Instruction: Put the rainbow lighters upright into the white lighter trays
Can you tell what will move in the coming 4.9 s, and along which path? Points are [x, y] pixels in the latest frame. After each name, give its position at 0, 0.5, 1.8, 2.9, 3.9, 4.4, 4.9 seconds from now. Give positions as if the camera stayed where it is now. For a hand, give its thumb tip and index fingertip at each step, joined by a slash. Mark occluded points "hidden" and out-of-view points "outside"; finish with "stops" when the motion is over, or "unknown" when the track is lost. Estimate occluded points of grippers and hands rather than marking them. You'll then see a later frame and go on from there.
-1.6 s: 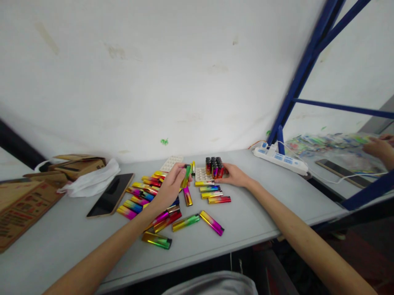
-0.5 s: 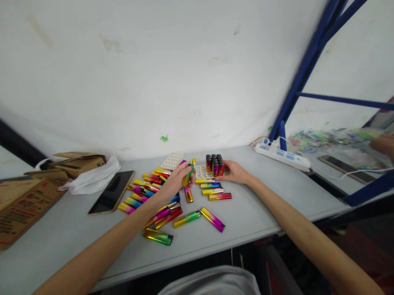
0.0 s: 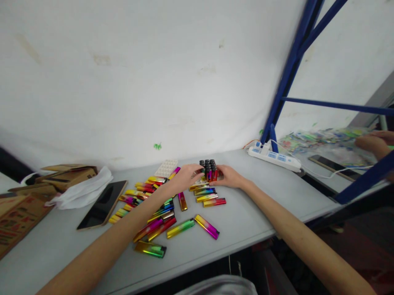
blue and gold lighter: [205, 192] [205, 192] [185, 182] [183, 189] [203, 175] stops
left hand: [203, 173]/[205, 171] [200, 179]/[200, 176] [193, 182]/[185, 196] [188, 179]/[187, 194] [204, 175]/[207, 172] stops

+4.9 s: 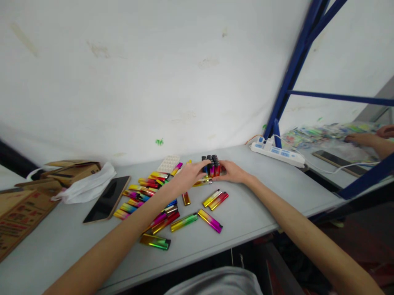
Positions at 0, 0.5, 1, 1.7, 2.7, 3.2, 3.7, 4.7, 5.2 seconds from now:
silver and gold lighter: [203, 183] [204, 183] [197, 179] [184, 187] [199, 166] stops
green and gold lighter: [189, 167] [189, 167] [189, 167] [189, 167] [189, 167] [189, 167] [189, 164] [174, 171] [174, 178]
left hand: [205, 173]/[209, 166] [203, 190]/[206, 185] [205, 181]/[203, 182] [189, 181]/[187, 191] [201, 165]/[200, 167] [188, 161]/[191, 158] [191, 166]/[193, 160] [187, 168]/[180, 176] [184, 175]/[178, 185]

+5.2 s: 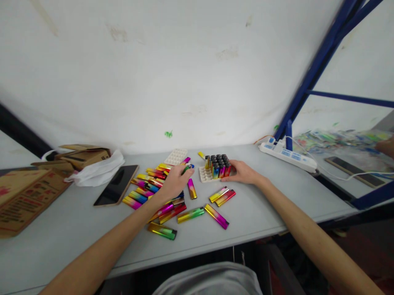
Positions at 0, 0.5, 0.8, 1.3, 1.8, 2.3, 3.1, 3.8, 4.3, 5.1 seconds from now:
green and gold lighter: [185, 170] [189, 169] [196, 167] [207, 164] [207, 162] [208, 163] [208, 163] [208, 163] [208, 163] hidden
silver and gold lighter: [202, 156] [202, 156] [202, 156] [202, 156] [202, 156] [203, 155] [185, 163] [183, 177] [205, 173] [208, 164]
left hand: [193, 168]/[186, 178] [199, 168]/[195, 171] [202, 164]/[202, 169] [208, 165]/[210, 163] [208, 168]/[209, 160] [198, 158]/[205, 154] [193, 164]/[188, 164] [188, 167]/[185, 182] [207, 171]/[206, 172] [210, 170]/[210, 160]

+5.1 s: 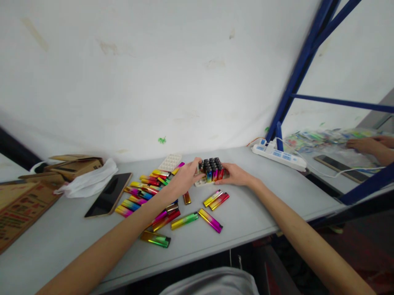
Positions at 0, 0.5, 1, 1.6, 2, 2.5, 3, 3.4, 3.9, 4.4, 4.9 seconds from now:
silver and gold lighter: [212, 198] [212, 198] [211, 190] [179, 179] [179, 183] [181, 182] [203, 173] stops
red and gold lighter: [219, 201] [219, 201] [219, 201] [219, 201] [219, 201] [219, 201] [219, 201] [219, 201] [222, 197] [199, 178] [189, 185]
left hand: [204, 174]/[203, 165] [223, 199]/[219, 194] [214, 190]/[217, 191] [185, 169]/[186, 181] [184, 176]/[179, 189] [186, 171]/[188, 177] [204, 173]/[206, 169] [202, 174]/[203, 167] [224, 197]/[221, 195] [208, 179]/[204, 183] [193, 181]/[189, 190]

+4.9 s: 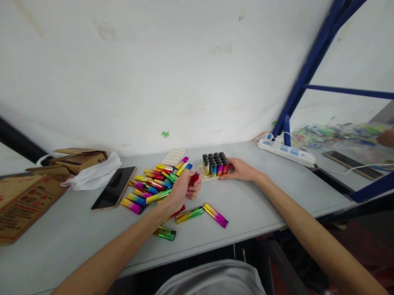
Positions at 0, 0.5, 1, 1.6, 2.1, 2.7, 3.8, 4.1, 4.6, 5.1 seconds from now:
red and gold lighter: [193, 179] [200, 171] [206, 169] [209, 172] stops
magenta and gold lighter: [215, 215] [215, 215] [215, 215] [215, 215] [213, 187] [193, 181] [190, 171] [195, 160] [200, 162] [200, 164]
left hand: [197, 175]/[194, 185] [201, 166]/[200, 173] [210, 172]/[211, 171] [209, 178]/[210, 166] [217, 192]/[218, 188] [196, 173]/[194, 187] [195, 164]/[196, 173] [201, 157]/[202, 158] [203, 165]/[202, 166] [191, 175]/[190, 171]

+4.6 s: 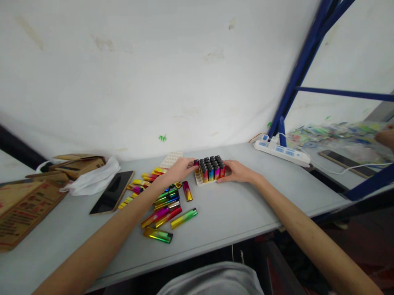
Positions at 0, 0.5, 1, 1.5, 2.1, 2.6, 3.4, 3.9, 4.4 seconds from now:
green and gold lighter: [184, 218] [184, 218] [189, 209] [184, 181] [181, 183] [192, 171] [196, 167] stops
magenta and gold lighter: [187, 191] [187, 191] [187, 191] [187, 191] [187, 191] [187, 191] [187, 191] [188, 187] [182, 175]
left hand: [200, 167]/[199, 169] [188, 178]/[187, 174] [195, 212]/[196, 207] [186, 169]/[189, 182] [187, 175]/[186, 186] [194, 169]/[195, 166] [194, 169]/[196, 160] [192, 187]/[188, 187] [192, 175]/[190, 175]

